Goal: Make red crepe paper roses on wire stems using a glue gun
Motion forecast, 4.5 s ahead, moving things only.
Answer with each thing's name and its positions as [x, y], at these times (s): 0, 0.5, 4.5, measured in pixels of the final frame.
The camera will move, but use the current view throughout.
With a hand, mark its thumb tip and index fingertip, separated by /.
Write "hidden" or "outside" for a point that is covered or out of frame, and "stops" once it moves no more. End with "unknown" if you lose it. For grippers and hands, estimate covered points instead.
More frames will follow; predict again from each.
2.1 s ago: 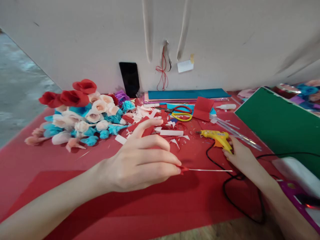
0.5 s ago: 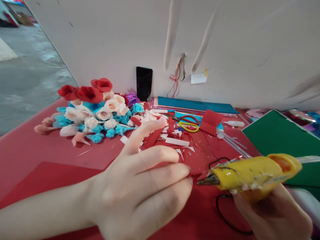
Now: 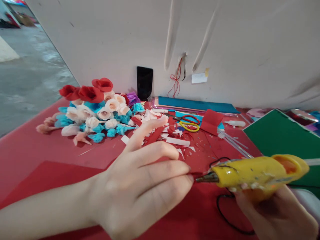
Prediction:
left hand: [179, 176]/[187, 179] [181, 178]/[189, 178] [186, 177]/[188, 180]

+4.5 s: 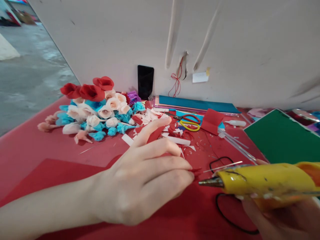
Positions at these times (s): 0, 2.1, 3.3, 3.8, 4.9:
yellow glue gun: hidden [227, 151] [240, 155] stops
red crepe paper rose on wire stem: [194, 173] [182, 158] [200, 192] [200, 193] [195, 169]
left hand: [187, 176]/[188, 179] [182, 158]/[180, 159] [184, 192]/[192, 204] [187, 192]/[190, 204] [189, 173]/[208, 156]

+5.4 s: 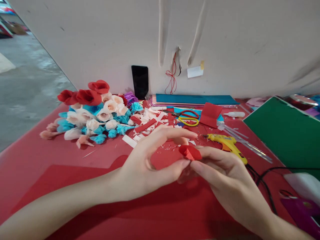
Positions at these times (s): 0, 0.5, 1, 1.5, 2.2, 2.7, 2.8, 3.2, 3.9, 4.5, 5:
red crepe paper rose on wire stem: [190, 154] [189, 148] [190, 147] [189, 150] [188, 150] [187, 150] [186, 151] [186, 154] [186, 167] [184, 164] [183, 163]
left hand: [182, 160]/[195, 136] [182, 155]/[190, 134] [190, 159]/[198, 157] [191, 158]/[201, 158] [192, 160]/[197, 158] [192, 161]/[195, 154] [192, 161]/[195, 153] [194, 166]/[197, 155] [191, 172]/[197, 167] [189, 168]/[194, 163] [188, 167]/[190, 165]
right hand: [191, 166]/[187, 161] [188, 160]/[185, 160] [192, 158]/[185, 156] [191, 160]/[186, 167] [191, 158]/[180, 157] [188, 159]/[178, 161] [188, 162]/[181, 163] [191, 162]/[188, 166] [201, 173]/[195, 179] [202, 168]/[196, 175] [201, 169]/[198, 178]

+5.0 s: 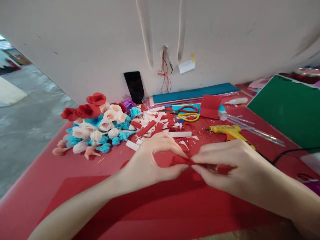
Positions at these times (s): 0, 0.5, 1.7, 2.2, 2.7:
yellow glue gun: [230, 131] [230, 131] [230, 131] [228, 132] [238, 123]
red crepe paper rose on wire stem: [181, 161] [177, 156] [163, 137] [153, 126] [159, 129]
left hand: [186, 164]/[188, 161] [180, 158]/[180, 158] [166, 140]/[166, 141] [154, 127]/[156, 128] [161, 130]/[161, 132]

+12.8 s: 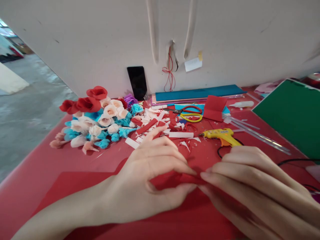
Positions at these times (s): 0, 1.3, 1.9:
right hand: [212, 189]/[208, 188] [213, 200]/[232, 195] unknown

